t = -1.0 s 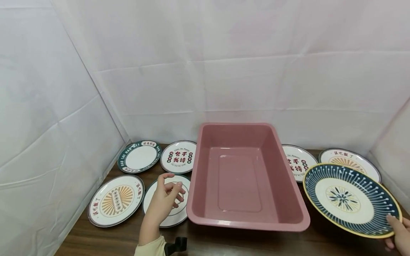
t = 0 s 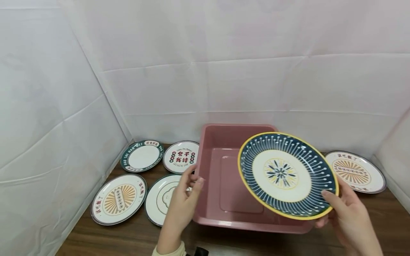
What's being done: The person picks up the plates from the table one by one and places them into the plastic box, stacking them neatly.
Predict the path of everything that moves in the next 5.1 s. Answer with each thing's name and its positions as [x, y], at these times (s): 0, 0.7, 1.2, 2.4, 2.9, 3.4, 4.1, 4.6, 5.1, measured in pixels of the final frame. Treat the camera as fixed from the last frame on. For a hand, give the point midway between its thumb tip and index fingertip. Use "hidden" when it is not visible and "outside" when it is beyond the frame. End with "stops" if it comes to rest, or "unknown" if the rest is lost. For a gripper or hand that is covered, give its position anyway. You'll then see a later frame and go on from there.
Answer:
blue patterned plate with yellow rim: [288, 175] [246, 189] [247, 196] [248, 152] [245, 160] [245, 166] [244, 172] [243, 175] [243, 178]
left hand: [202, 170] [210, 174] [209, 176] [216, 143] [215, 152] [214, 156] [216, 160] [217, 164] [221, 180]
right hand: [323, 177] [285, 184] [285, 183] [280, 145] [274, 153] [276, 162] [273, 166] [270, 171] [270, 172]

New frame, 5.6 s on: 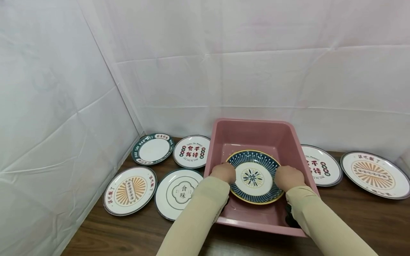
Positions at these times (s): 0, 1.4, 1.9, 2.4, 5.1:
left hand: [229, 172] [235, 149] [207, 151] [201, 171] [198, 171]
right hand: [280, 178] [275, 158] [348, 158] [372, 195] unknown

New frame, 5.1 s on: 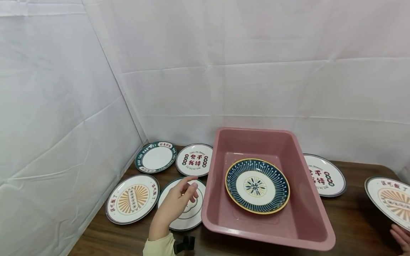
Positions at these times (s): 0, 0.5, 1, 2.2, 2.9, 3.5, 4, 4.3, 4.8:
white plate with orange sunburst: hidden hidden [346, 164] [252, 176] [260, 199] [262, 194] [268, 170] [268, 152] [264, 150]
left hand: [200, 178] [201, 178] [214, 180] [221, 170] [225, 176] [226, 174] [231, 151] [234, 136] [234, 136]

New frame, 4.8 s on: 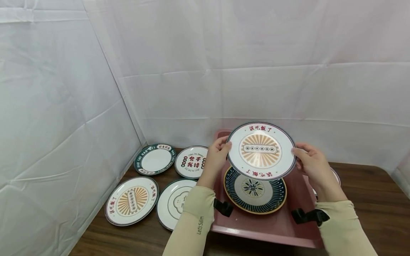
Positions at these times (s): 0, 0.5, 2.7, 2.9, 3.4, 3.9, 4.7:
white plate with orange sunburst: [261, 151] [258, 156] [256, 183] [256, 184] [256, 185] stops
left hand: [232, 138] [231, 145] [232, 175] [232, 176] [233, 184] stops
right hand: [289, 146] [283, 148] [280, 178] stops

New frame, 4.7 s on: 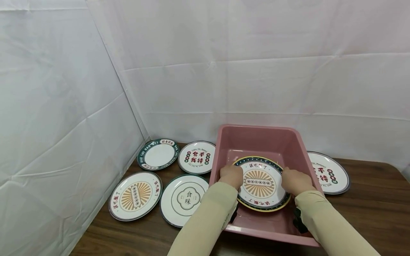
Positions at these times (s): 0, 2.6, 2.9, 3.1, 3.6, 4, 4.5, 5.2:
white plate with large red characters: [324, 173] [324, 176] [339, 186] [346, 190] [374, 181] [323, 162] [294, 173] [253, 190]
left hand: [238, 182] [209, 175] [207, 177] [205, 176] [203, 174] [214, 174] [221, 174] [220, 173]
right hand: [285, 175] [346, 183] unknown

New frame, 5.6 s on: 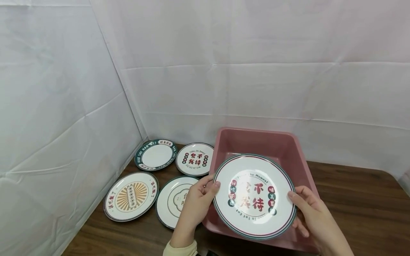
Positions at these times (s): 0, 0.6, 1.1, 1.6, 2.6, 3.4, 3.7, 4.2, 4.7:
white plate with large red characters: [254, 196] [263, 171] [263, 150] [262, 156] [257, 180] [257, 184] stops
left hand: [221, 176] [227, 151] [231, 135] [233, 144] [233, 165] [234, 176] stops
right hand: [286, 191] [296, 168] [291, 148] [289, 152] [284, 174] [283, 179] stops

